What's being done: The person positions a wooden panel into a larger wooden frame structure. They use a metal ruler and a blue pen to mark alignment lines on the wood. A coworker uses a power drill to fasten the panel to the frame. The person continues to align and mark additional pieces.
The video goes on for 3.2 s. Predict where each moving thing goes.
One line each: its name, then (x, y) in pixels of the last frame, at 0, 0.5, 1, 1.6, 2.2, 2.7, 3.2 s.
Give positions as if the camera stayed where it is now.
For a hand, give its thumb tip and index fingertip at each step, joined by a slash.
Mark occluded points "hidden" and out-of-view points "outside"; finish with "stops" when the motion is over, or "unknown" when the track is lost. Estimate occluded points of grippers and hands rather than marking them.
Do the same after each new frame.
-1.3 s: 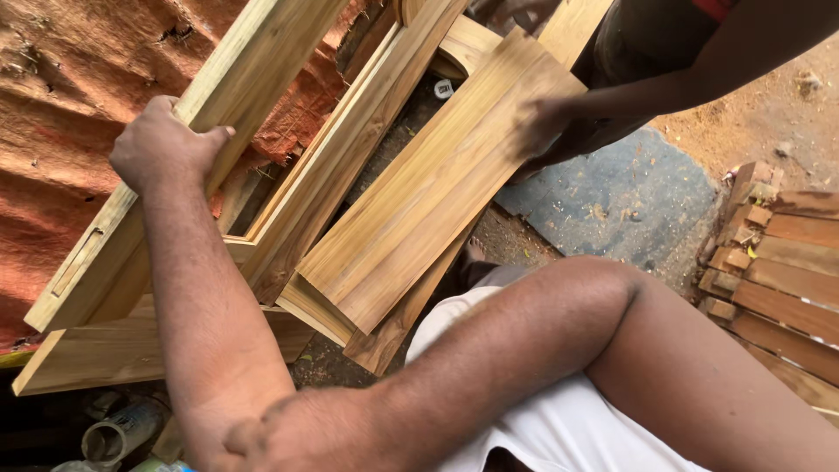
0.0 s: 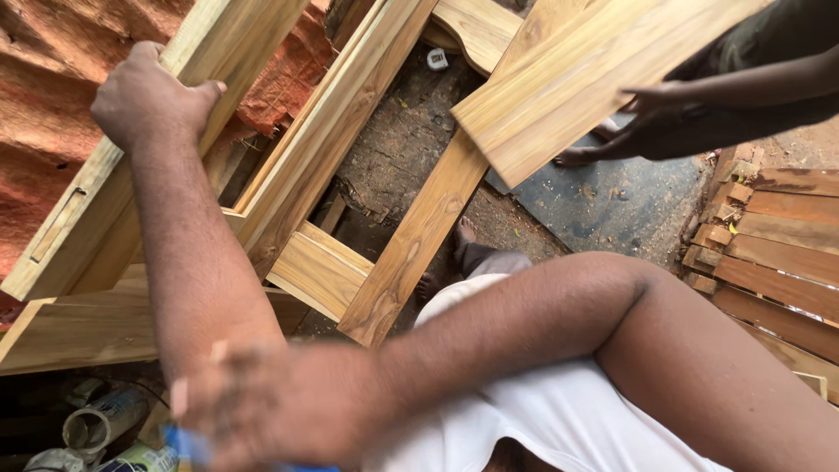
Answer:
blue pen: (243, 456) (261, 446) (218, 368) (176, 206) outside outside hidden
left hand: (219, 92)/(153, 66) (221, 86)/(162, 63) (221, 83)/(166, 58) (220, 79)/(143, 70) (187, 80)/(141, 94) (181, 103)/(155, 129) (199, 234)/(155, 251)
right hand: outside/(203, 462) outside (227, 417)/(176, 394) (161, 235)/(146, 221) outside outside unknown

